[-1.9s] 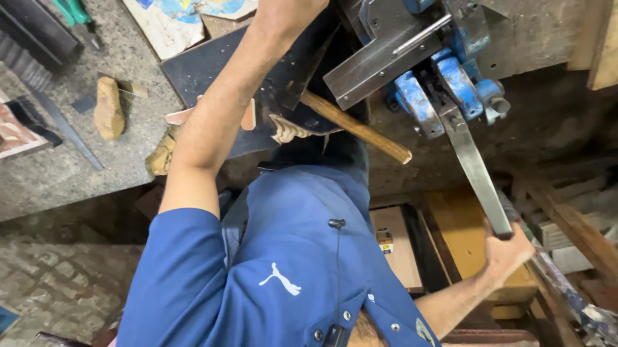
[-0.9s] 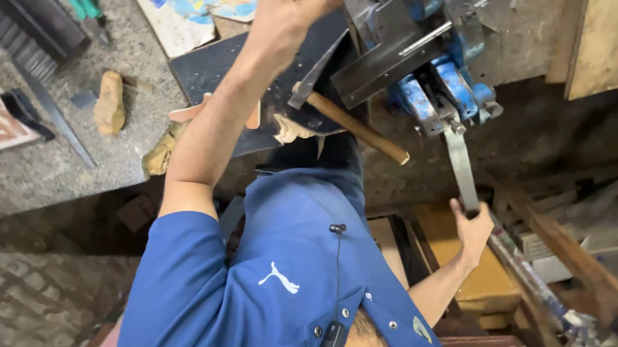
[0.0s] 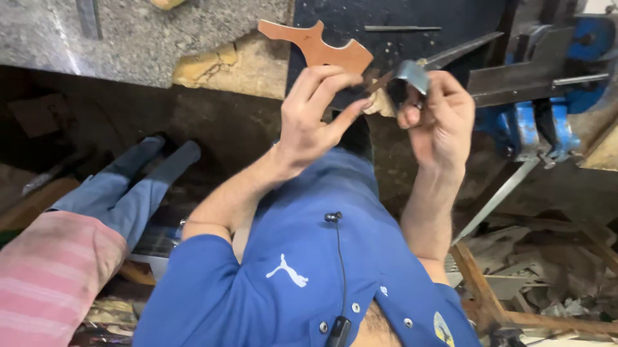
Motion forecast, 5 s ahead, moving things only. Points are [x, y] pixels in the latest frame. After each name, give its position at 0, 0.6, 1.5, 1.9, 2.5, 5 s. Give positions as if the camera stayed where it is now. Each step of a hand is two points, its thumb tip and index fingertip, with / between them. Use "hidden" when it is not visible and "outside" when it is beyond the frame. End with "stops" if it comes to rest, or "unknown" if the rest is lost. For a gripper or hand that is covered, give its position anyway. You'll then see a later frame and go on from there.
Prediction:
bent steel strip: [406, 73] [325, 73] [328, 66] [328, 65] [388, 95] hidden
steel lever of the blue bending machine: [497, 198] [497, 198] [497, 198] [497, 198] [497, 198] [474, 197]
left hand: [365, 103]/[354, 87] [313, 93]/[307, 94] [317, 82]/[312, 85] [319, 82]/[314, 84] [383, 112]/[386, 81] [521, 15]/[523, 9]
right hand: [439, 84]/[424, 82] [333, 94]/[356, 50] [338, 81]/[354, 54] [334, 82]/[350, 56] [414, 90]/[416, 75] [461, 220]/[478, 221]

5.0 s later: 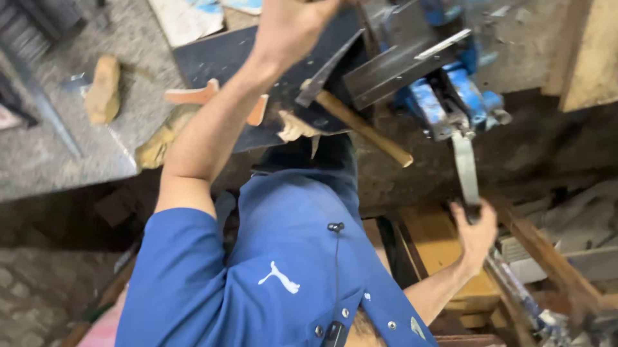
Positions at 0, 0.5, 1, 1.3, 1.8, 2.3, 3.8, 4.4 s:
bent steel strip: hidden [248, 99] [227, 116] [230, 109] [227, 106] [240, 117] [243, 115] [240, 123]
left hand: [344, 11]/[344, 5] [241, 122]/[253, 70] [226, 135]/[220, 127] [229, 127]/[224, 133] [225, 121]/[214, 113] [235, 120]/[219, 102] [234, 116]/[227, 104] [233, 137]/[235, 118]
right hand: [459, 203]/[481, 199] [276, 107]/[286, 94] [242, 135]/[247, 110] [250, 122]/[246, 92] [247, 115]/[246, 97] [253, 121]/[253, 102] [259, 120]/[254, 100] [272, 116]/[271, 104]

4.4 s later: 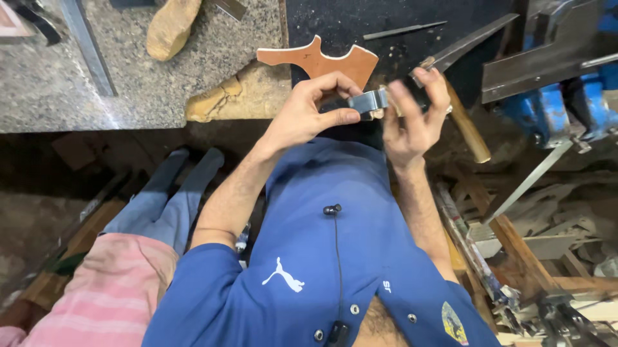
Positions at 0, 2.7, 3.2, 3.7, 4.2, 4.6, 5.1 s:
bent steel strip: [367, 101] hidden [366, 29] [336, 86] [335, 84] [333, 84] [332, 80]
wooden-handled hammer: [452, 101] outside [420, 86] [416, 80] stops
right hand: [388, 97]/[399, 85] outside [425, 73]/[444, 54] [358, 102]/[361, 99] [342, 98]/[363, 67] [344, 97]/[359, 66] [343, 91]/[358, 68]

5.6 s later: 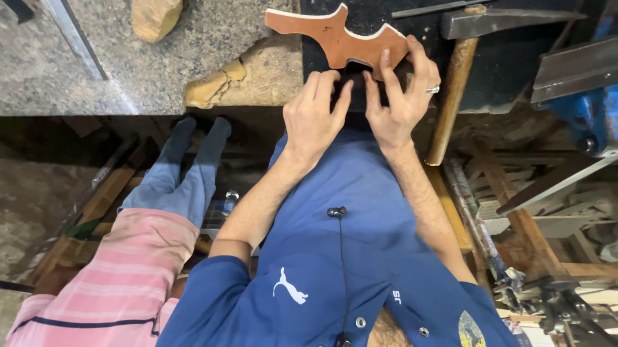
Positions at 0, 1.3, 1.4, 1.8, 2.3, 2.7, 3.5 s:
bent steel strip: [355, 63] [357, 60] [357, 61] [354, 63] [355, 63] [357, 62] [458, 96]
left hand: [349, 84]/[337, 81] [351, 81]/[337, 72] [350, 81]/[337, 72] [350, 84]/[336, 71] [348, 83]/[337, 73] [349, 80]/[342, 80] [423, 127]/[433, 110]
right hand: [368, 74]/[383, 54] [369, 71]/[386, 50] [369, 72]/[386, 51] [368, 71]/[395, 52] [367, 72]/[392, 56] [369, 71]/[379, 60] [459, 119]/[478, 98]

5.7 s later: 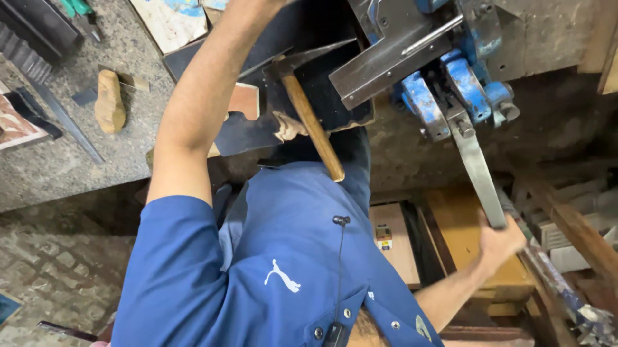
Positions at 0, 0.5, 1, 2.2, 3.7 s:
bent steel strip: hidden hidden [316, 3] [221, 127] [237, 114]
orange curved template: [237, 99] [237, 99] [237, 99] [224, 96] [223, 99]
right hand: [482, 212]/[495, 211] [483, 213]/[496, 219] [481, 190]/[514, 174] [260, 114]/[235, 92] [260, 119]/[253, 100]

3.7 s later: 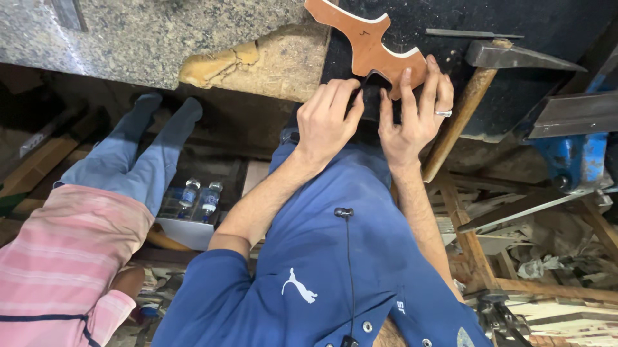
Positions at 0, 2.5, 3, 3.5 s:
wooden-handled hammer: [470, 98] outside outside [475, 62]

